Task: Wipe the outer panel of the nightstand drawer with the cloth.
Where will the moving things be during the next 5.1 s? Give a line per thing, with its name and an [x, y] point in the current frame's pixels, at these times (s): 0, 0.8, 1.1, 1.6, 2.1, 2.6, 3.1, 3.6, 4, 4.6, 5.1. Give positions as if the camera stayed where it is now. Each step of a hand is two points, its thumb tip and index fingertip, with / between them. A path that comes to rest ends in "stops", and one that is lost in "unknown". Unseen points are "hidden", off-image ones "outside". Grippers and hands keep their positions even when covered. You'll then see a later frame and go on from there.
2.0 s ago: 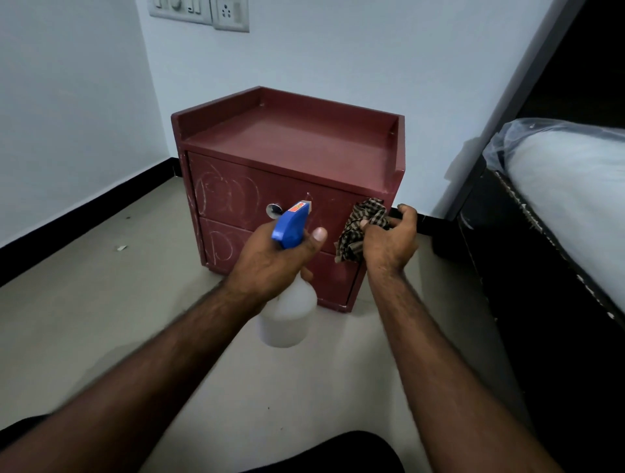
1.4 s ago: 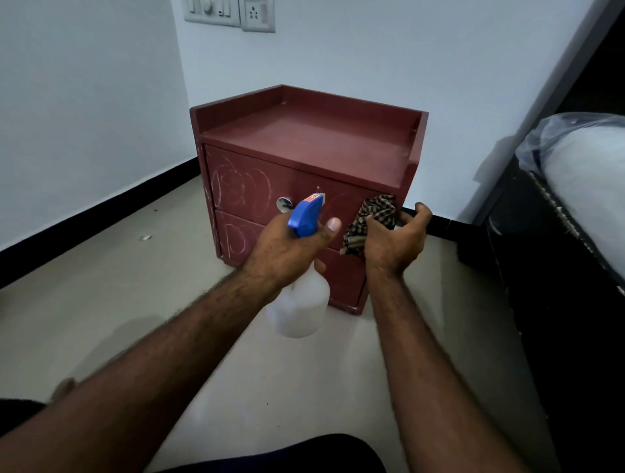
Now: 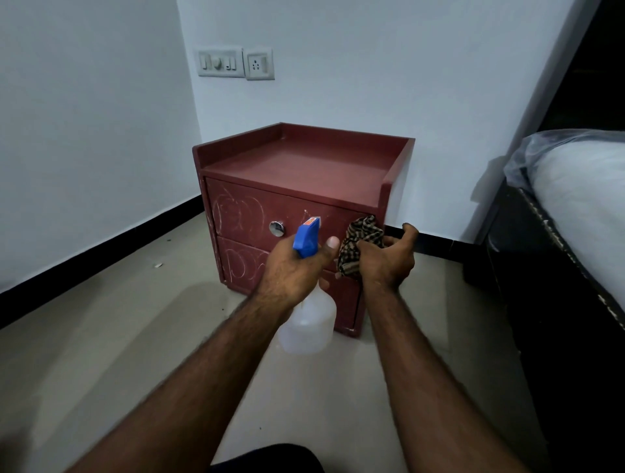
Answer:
white spray bottle with blue nozzle: [308, 295] [309, 311] [302, 309] [308, 299] [258, 300] [217, 304] [220, 299] [228, 291] [219, 291] [245, 292] [215, 290]
checkered cloth: [358, 242] [356, 254] [352, 257] [355, 257] [353, 258] [352, 257] [348, 260] [340, 264] [332, 275] [324, 286] [313, 279]
left hand: [337, 236]/[322, 254] [337, 253]/[325, 267] [330, 247]/[318, 261] [334, 239]/[322, 255] [281, 239]/[270, 247] [244, 246]/[236, 260] [245, 247]/[241, 257] [256, 248]/[251, 259] [248, 248]/[245, 263] [279, 258]/[270, 271] [246, 258]/[245, 263]
right hand: [364, 242]/[403, 225] [355, 252]/[395, 245] [357, 253]/[396, 246] [356, 253]/[396, 246] [358, 251]/[398, 248] [355, 252]/[394, 253] [347, 257]/[388, 259] [339, 260]/[382, 268] [335, 270]/[375, 275] [322, 274]/[342, 276] [310, 265]/[339, 274]

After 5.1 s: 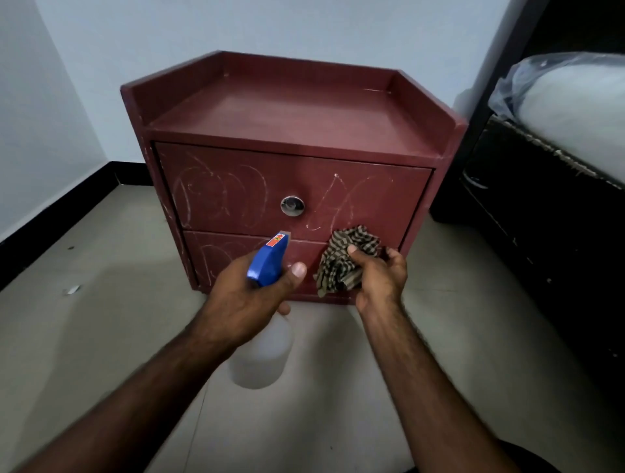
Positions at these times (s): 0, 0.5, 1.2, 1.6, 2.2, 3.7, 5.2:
white spray bottle with blue nozzle: [264, 319] [257, 322] [249, 316] [241, 311] [237, 310] [239, 305] [238, 303]
checkered cloth: [346, 258] [334, 259] [321, 235] [313, 241] [309, 241] [331, 230] [336, 223]
left hand: [303, 261]/[288, 267] [294, 263]/[284, 265] [285, 255]/[274, 265] [275, 248]/[266, 259] [271, 245]/[264, 262] [274, 236]/[270, 245] [273, 237]/[270, 244]
right hand: [343, 244]/[371, 245] [336, 246]/[357, 247] [318, 230]/[346, 231] [312, 231]/[338, 231] [307, 233]/[335, 234] [336, 214]/[364, 218] [342, 204]/[370, 209]

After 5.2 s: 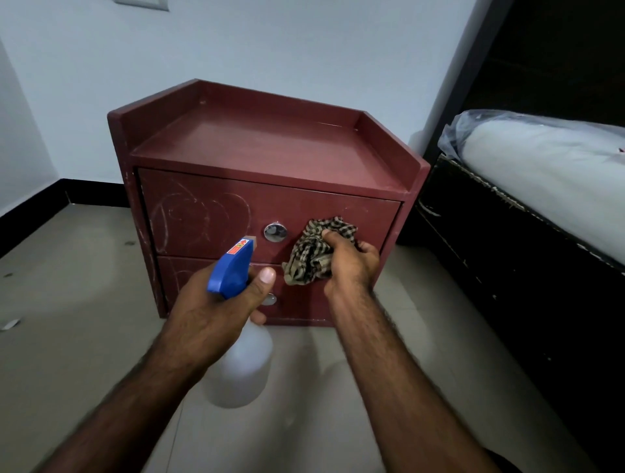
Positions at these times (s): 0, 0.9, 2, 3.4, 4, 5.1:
white spray bottle with blue nozzle: [236, 332] [238, 335] [255, 340] [205, 358] [202, 362] [231, 343]
checkered cloth: [316, 250] [348, 254] [379, 258] [331, 278] [323, 281] [325, 280]
left hand: [271, 266]/[265, 272] [273, 272]/[268, 277] [288, 280]/[284, 274] [241, 292]/[231, 300] [240, 296]/[230, 308] [268, 281]/[250, 299]
right hand: [322, 232]/[348, 236] [353, 239]/[369, 248] [391, 242]/[412, 252] [344, 272]/[325, 266] [328, 269]/[315, 266] [326, 272]/[332, 263]

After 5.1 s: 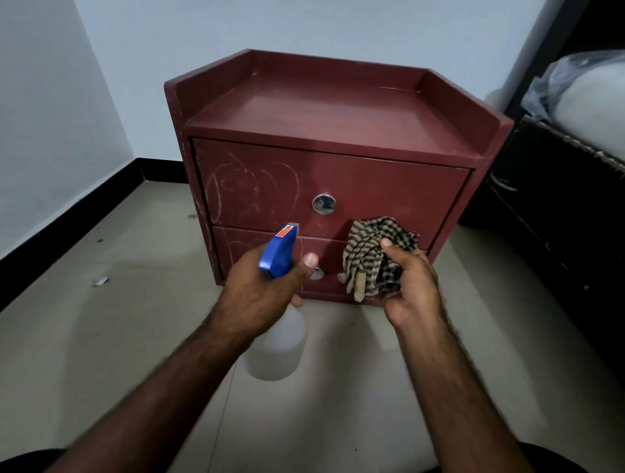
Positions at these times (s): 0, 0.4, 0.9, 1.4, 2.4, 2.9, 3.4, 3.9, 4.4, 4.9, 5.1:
white spray bottle with blue nozzle: [276, 311] [274, 314] [258, 302] [251, 293] [240, 287] [240, 287] [241, 286] [231, 284] [237, 288] [229, 286] [228, 283]
checkered cloth: [376, 257] [359, 256] [342, 227] [348, 210] [321, 216] [307, 209] [307, 215] [318, 220] [309, 208] [302, 201] [304, 204]
left hand: [314, 252]/[296, 270] [308, 256]/[294, 275] [290, 242]/[279, 259] [281, 231]/[274, 244] [266, 223]/[259, 240] [263, 222]/[255, 240] [265, 222]/[258, 241] [258, 219]/[249, 232] [264, 226]/[256, 243] [254, 221]/[247, 236] [254, 217]/[246, 231]
right hand: [377, 247]/[384, 238] [362, 244]/[380, 234] [337, 225]/[372, 204] [348, 209]/[385, 185] [337, 198]/[354, 186] [310, 212]/[337, 174] [314, 215]/[336, 176] [319, 205]/[345, 176] [319, 193]/[348, 176] [310, 185]/[344, 177] [319, 185]/[350, 179]

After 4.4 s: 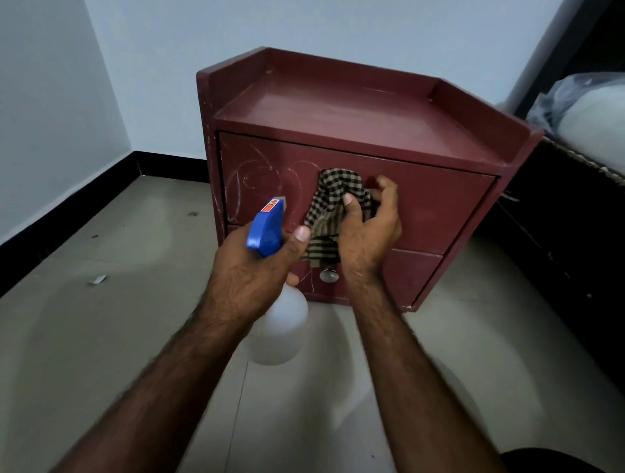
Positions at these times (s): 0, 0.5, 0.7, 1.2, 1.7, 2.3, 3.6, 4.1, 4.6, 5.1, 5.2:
white spray bottle with blue nozzle: [272, 290] [266, 287] [266, 284] [272, 290] [278, 292] [280, 295] [282, 295] [281, 294] [282, 295] [280, 304] [281, 310]
checkered cloth: [335, 210] [327, 202] [329, 205] [340, 225] [333, 219] [331, 215] [333, 204] [347, 224] [344, 245] [347, 284] [352, 294]
left hand: [304, 225]/[291, 244] [294, 220]/[284, 236] [295, 216]/[285, 231] [305, 229]/[293, 238] [311, 231]/[301, 241] [313, 233]/[303, 241] [317, 234]/[305, 242] [317, 234]/[306, 240] [321, 235]/[308, 237] [319, 250]/[301, 266] [323, 262]/[304, 274]
right hand: [347, 195]/[376, 179] [337, 186]/[372, 180] [346, 186]/[377, 182] [347, 214]/[369, 179] [340, 212]/[373, 183] [329, 210]/[369, 184] [342, 193]/[377, 181] [362, 221]/[377, 194] [351, 227]/[388, 208] [354, 267]/[381, 251] [357, 277]/[382, 262]

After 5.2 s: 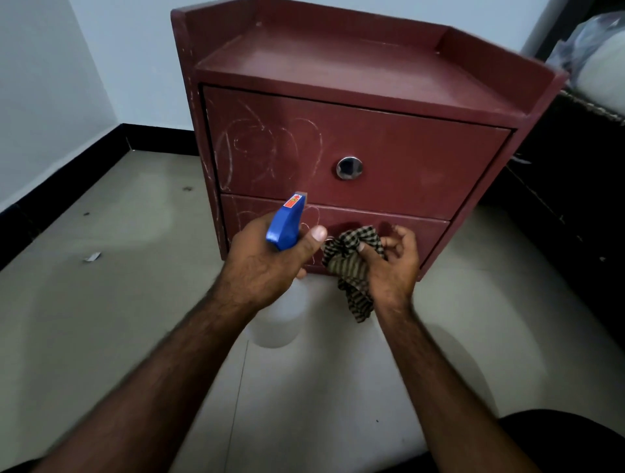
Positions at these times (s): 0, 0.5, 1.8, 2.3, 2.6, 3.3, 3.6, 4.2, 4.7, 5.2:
white spray bottle with blue nozzle: [278, 278] [286, 320] [283, 303] [280, 298] [275, 294] stops
checkered cloth: [353, 263] [360, 278] [332, 255] [329, 249] [331, 256] [338, 242] [332, 237] [322, 247] [317, 245] [328, 257]
left hand: [322, 225]/[302, 240] [332, 277]/[311, 288] [321, 248]/[301, 254] [317, 243]/[298, 250] [314, 240]/[292, 247] stops
right hand: [358, 246]/[385, 229] [370, 260]/[395, 250] [335, 251]/[355, 231] [333, 253]/[353, 232] [340, 261]/[354, 235] [348, 246]/[368, 221] [340, 242]/[356, 213] [326, 245]/[336, 224] [319, 250]/[335, 224] [337, 248]/[346, 220]

